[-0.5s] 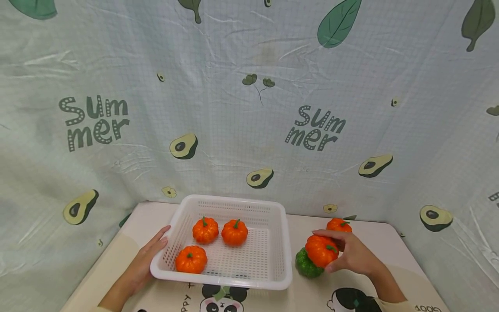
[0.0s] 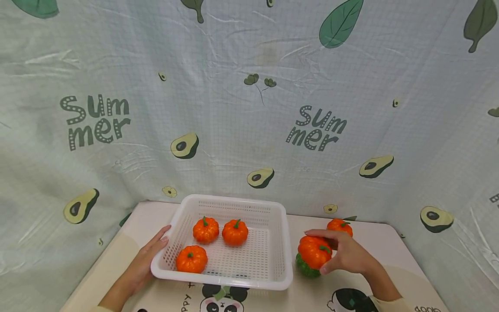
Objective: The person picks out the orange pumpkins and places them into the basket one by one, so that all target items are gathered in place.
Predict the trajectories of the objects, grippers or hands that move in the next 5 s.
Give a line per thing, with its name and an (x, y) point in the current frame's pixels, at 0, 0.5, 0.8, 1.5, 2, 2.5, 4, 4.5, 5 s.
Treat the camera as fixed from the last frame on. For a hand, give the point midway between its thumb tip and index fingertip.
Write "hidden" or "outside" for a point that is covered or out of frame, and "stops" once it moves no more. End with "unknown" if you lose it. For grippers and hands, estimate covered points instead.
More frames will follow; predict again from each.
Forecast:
orange toy pumpkin: (315, 251) (306, 252) (300, 253) (287, 252) (278, 252) (269, 251) (241, 252) (234, 254) (230, 255)
right hand: (308, 251) (298, 253) (293, 252) (280, 253) (270, 253) (262, 253) (233, 253) (228, 255) (223, 256)

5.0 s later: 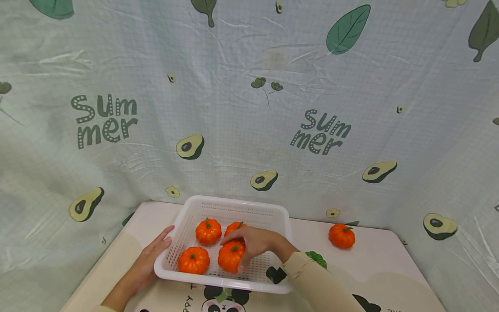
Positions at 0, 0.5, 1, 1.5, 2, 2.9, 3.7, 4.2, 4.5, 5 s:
orange toy pumpkin: (232, 257) (229, 258) (227, 259) (226, 260) (224, 262) (225, 264) (229, 265) stops
right hand: (226, 257) (222, 260) (222, 260) (221, 262) (220, 264) (221, 265) (233, 242) (257, 229) (273, 225) (302, 219)

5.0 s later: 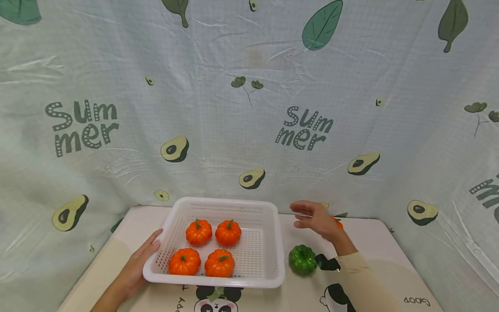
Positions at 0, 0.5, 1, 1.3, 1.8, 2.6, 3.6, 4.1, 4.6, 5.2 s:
orange toy pumpkin: (337, 225) (337, 225) (337, 225) (337, 225) (330, 227) (329, 227) (323, 224) (316, 223) (311, 224) (302, 226)
right hand: (289, 215) (315, 210) (334, 212) (335, 216) (328, 224) (328, 225) (320, 222) (313, 220) (308, 221) (299, 224)

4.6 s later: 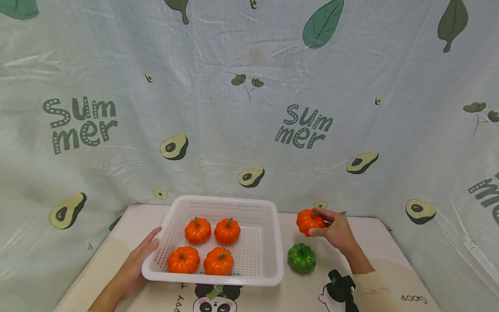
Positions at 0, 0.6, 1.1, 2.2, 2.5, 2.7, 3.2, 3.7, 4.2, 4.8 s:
orange toy pumpkin: (310, 223) (302, 225) (294, 226) (273, 234) (269, 235) (267, 237) (263, 238) (259, 242) (256, 245) (253, 252)
right hand: (307, 220) (299, 222) (291, 226) (269, 231) (264, 232) (262, 234) (257, 237) (254, 240) (251, 245) (248, 251)

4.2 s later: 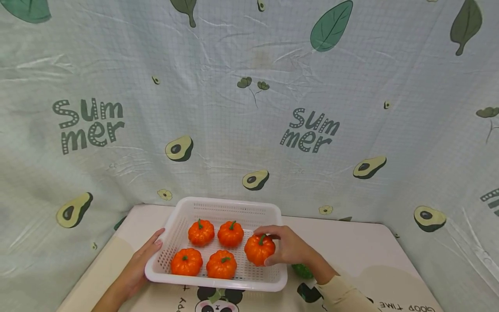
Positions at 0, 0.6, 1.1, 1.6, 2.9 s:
orange toy pumpkin: (260, 250) (256, 256) (255, 261) (254, 265) (254, 267)
right hand: (254, 249) (251, 255) (250, 261) (249, 264) (247, 267)

